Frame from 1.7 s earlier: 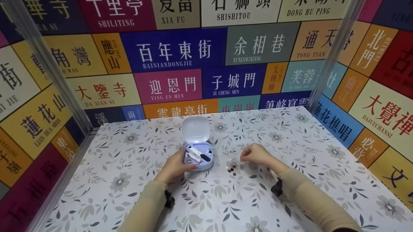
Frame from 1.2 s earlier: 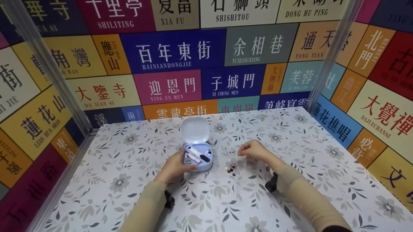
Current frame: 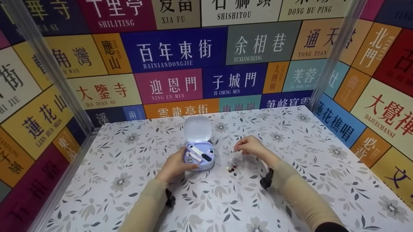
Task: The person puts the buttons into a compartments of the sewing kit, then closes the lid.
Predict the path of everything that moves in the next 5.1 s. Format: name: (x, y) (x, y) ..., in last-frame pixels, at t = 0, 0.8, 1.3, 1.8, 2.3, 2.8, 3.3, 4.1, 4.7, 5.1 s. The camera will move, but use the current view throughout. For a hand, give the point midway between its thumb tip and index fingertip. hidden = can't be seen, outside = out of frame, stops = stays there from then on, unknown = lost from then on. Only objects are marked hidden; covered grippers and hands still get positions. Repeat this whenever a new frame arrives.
small translucent button: (233, 151) (234, 147) (234, 144) (231, 142) (227, 143) (222, 143) (216, 144) (209, 146) (207, 149) hidden
right hand: (238, 146) (239, 142) (239, 138) (236, 138) (232, 138) (226, 139) (220, 140) (214, 142) (211, 145) (210, 146)

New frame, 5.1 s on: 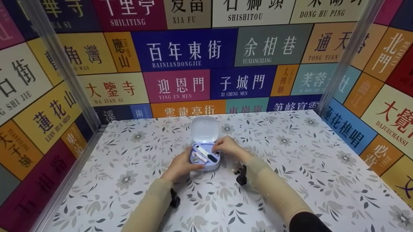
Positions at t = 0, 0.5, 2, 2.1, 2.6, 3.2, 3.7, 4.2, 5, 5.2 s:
small white button: hidden hidden (236, 163) (236, 163) (236, 163) (237, 162) (238, 158) (238, 153) (236, 150) (234, 149)
right hand: (216, 147) (217, 147) (242, 156) (241, 157) (241, 159) (242, 160) (243, 154) (242, 147) (240, 145) (238, 144)

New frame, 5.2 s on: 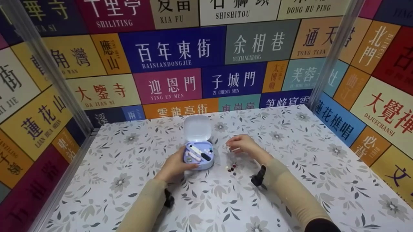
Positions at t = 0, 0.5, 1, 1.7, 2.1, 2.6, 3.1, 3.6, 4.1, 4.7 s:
small white button: (227, 147) (223, 145) (218, 144) (212, 145) (211, 146) (209, 146) (207, 147) hidden hidden hidden
right hand: (231, 141) (226, 139) (222, 140) (217, 141) (215, 141) (213, 141) (211, 143) (210, 143) (211, 142) (225, 143)

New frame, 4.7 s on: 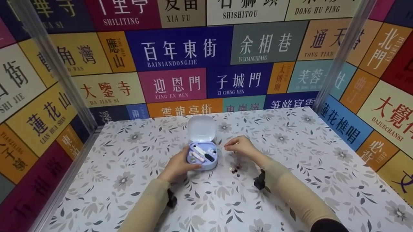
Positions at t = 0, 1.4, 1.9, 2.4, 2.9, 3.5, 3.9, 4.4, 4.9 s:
dark red button: (238, 168) (237, 167) (237, 167) (238, 166) (240, 163) (239, 159) (238, 157) stops
right hand: (229, 144) (242, 165) (242, 165) (242, 163) (244, 158) (242, 154) (242, 153) (242, 150) (242, 149)

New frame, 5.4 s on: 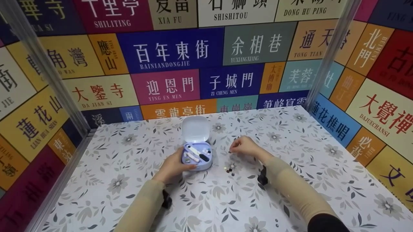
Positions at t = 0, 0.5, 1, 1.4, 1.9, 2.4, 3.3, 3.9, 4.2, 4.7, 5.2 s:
dark red button: (230, 152) (227, 151) (225, 149) (223, 147) (220, 147) (216, 146) (210, 145) (208, 144) (207, 145) stops
right hand: (234, 148) (231, 147) (229, 145) (227, 143) (224, 143) (220, 142) (214, 140) (212, 142) stops

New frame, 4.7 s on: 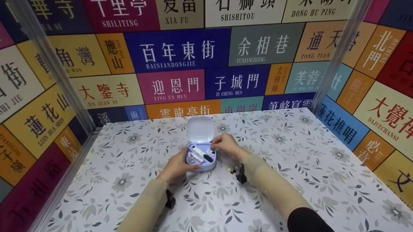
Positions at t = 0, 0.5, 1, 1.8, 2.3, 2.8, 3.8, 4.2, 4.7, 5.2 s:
right hand: (215, 144) (215, 144) (215, 143) (233, 146) (239, 154) (240, 161) (238, 168) (238, 169) (240, 168) (240, 161)

